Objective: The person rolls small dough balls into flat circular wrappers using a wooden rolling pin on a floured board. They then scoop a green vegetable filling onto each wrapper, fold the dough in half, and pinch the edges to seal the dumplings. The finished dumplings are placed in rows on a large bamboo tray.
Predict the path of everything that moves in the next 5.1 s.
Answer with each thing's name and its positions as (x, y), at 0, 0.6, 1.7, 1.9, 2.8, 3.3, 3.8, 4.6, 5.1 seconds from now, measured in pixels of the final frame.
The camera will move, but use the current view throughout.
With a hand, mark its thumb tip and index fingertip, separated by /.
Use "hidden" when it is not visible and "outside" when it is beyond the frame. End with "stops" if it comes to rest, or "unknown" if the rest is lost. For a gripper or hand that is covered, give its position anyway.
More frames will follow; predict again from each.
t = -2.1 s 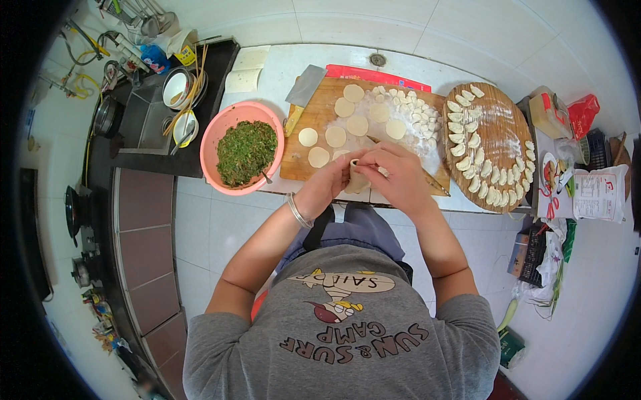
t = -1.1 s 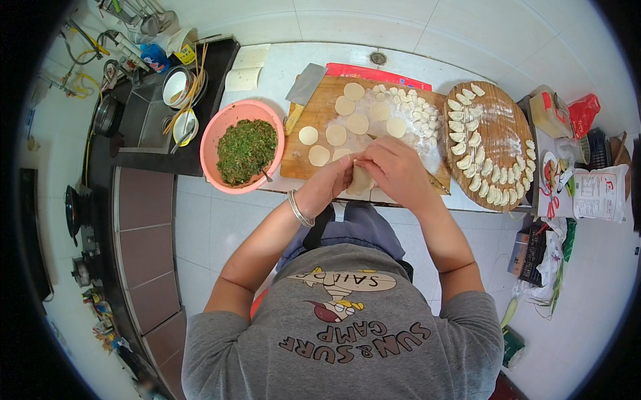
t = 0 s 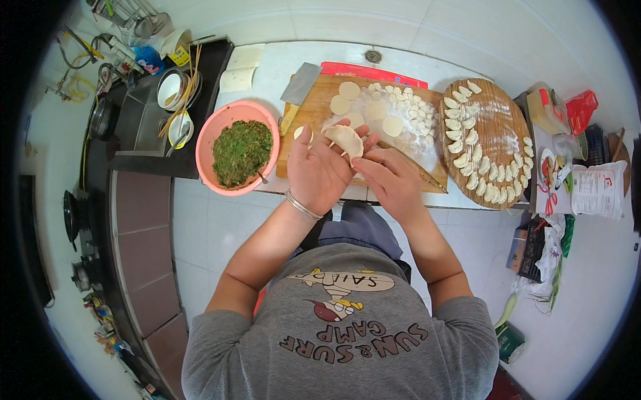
pleated dumpling: (346, 139) (392, 142) (459, 163) (459, 163) (468, 174) (469, 177) (466, 179) (466, 183) (466, 170)
left hand: (304, 123)/(349, 120) (353, 128)/(392, 122) (442, 149)/(463, 144) (442, 147)/(464, 144) (459, 156)/(475, 157) (462, 159)/(477, 161) (462, 158)/(474, 161) (466, 153)/(479, 169) (456, 140)/(475, 156)
right hand: (363, 170)/(361, 163) (418, 164)/(419, 152) (467, 172)/(470, 164) (478, 172)/(480, 165) (482, 176)/(480, 172) (484, 179)/(484, 173) (486, 175)/(485, 168) (480, 173)/(476, 169) (482, 163)/(482, 158)

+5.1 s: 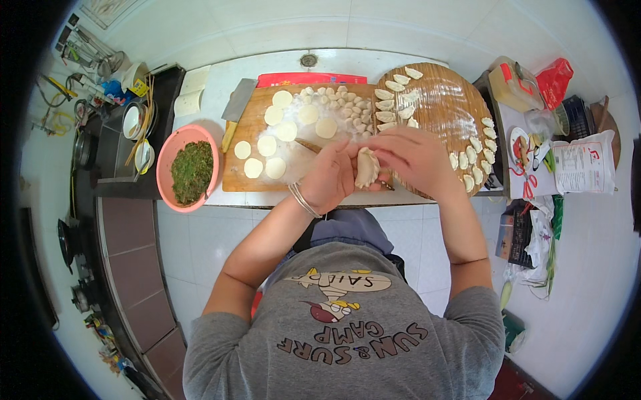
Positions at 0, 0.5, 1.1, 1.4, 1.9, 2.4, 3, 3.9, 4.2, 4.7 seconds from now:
pleated dumpling: (367, 167) (377, 158) (415, 150) (431, 102) (420, 92) (425, 86) stops
round dumpling wrapper: (275, 168) (275, 168) (275, 168) (275, 168) (275, 168) (275, 168) (281, 168) (177, 220) (178, 218) (178, 213)
metal spoon: (206, 194) (206, 194) (206, 194) (206, 194) (206, 194) (206, 194) (206, 194) (199, 186) (188, 179) (198, 193)
left hand: (348, 135)/(384, 149) (358, 137)/(388, 140) (398, 142)/(407, 149) (368, 132)/(379, 140) (355, 132)/(368, 139) (315, 162)/(316, 161) (279, 170)/(274, 167) (178, 223)/(182, 212) (179, 223)/(183, 211) (178, 217)/(183, 205)
right hand: (383, 157)/(382, 150) (388, 161)/(393, 156) (408, 153)/(417, 145) (423, 101)/(427, 104) (423, 87)/(425, 94) (393, 97)/(398, 96) (320, 159)/(323, 156) (207, 189)/(206, 185) (205, 186)/(197, 181) (211, 193)/(209, 192)

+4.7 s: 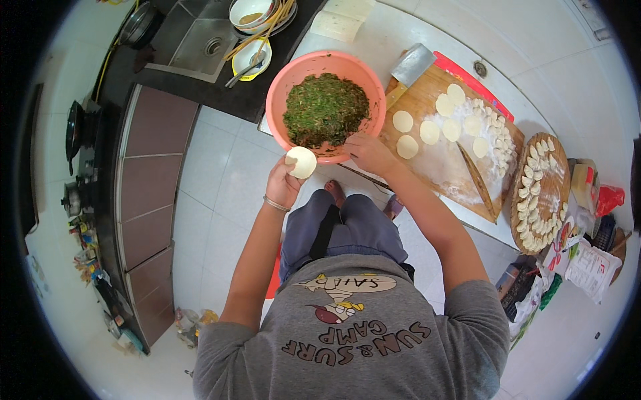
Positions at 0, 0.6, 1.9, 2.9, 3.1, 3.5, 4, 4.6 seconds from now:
round dumpling wrapper: (301, 162) (304, 151) (293, 152) (318, 136) (321, 136) (318, 139) (371, 135) (515, 204)
metal spoon: (339, 148) (368, 123) (345, 138) (342, 147) (359, 128) (366, 128) (357, 167) (357, 167)
left hand: (291, 164)/(299, 150) (288, 146)/(300, 137) (278, 149)/(288, 140) (292, 123)/(318, 118) (296, 122)/(321, 118) (297, 125)/(317, 120) (339, 117)/(365, 114) (488, 178)/(492, 169)
right hand: (350, 153)/(347, 150) (383, 118)/(377, 120) (354, 135)/(349, 134) (370, 168)/(359, 156) (384, 138)/(375, 131) (378, 132)/(370, 126) (385, 158)/(381, 144) (493, 213)/(496, 208)

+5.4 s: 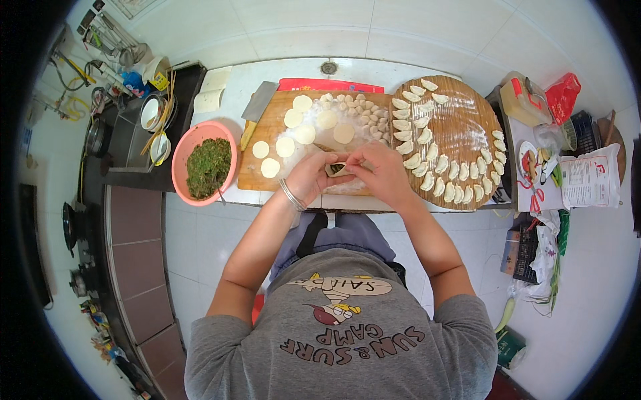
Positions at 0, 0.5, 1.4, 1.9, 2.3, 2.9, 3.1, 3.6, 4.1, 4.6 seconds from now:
round dumpling wrapper: (338, 167) (353, 157) (355, 161) stops
left hand: (332, 154)/(350, 154) (327, 145)/(350, 146) (335, 150)/(356, 150) (338, 152)/(358, 152) (341, 154)/(360, 154) stops
right hand: (353, 167)/(354, 163) (382, 158)/(384, 147) (376, 165)/(380, 161) (373, 167)/(376, 162) (374, 168)/(378, 162) (370, 169)/(374, 164) stops

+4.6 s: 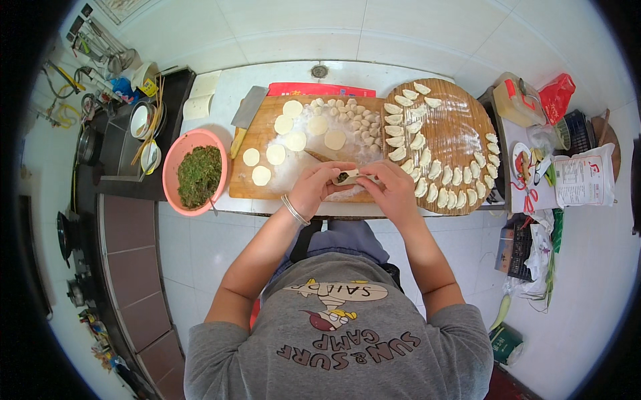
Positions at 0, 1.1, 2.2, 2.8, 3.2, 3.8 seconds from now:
left hand: (334, 169)/(351, 165) (329, 162)/(350, 160) (337, 165)/(359, 163) (346, 164)/(364, 164) stops

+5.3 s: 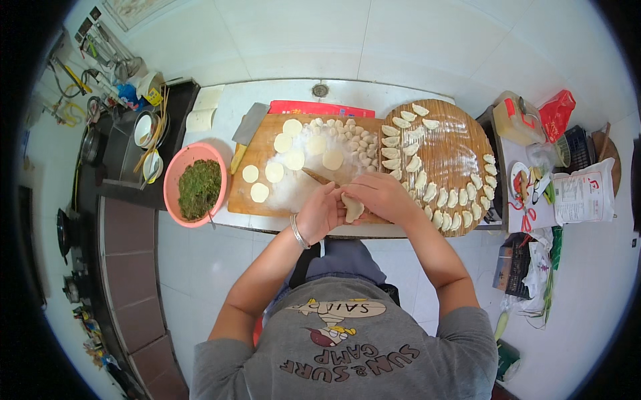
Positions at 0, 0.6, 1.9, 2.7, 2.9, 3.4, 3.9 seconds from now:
round dumpling wrapper: (353, 207) (326, 218) (343, 209) (361, 202) (356, 202) (361, 205) (356, 201)
left hand: (332, 182)/(362, 194) (306, 192)/(341, 205) (316, 186)/(355, 192) (335, 185)/(368, 185) (331, 182)/(365, 186) (338, 185)/(371, 189) (334, 181)/(368, 187)
right hand: (357, 201)/(346, 188) (330, 207)/(327, 197) (354, 205)/(361, 204) (377, 210)/(380, 206) (381, 213)/(379, 205) (372, 211)/(376, 205) (374, 210)/(370, 202)

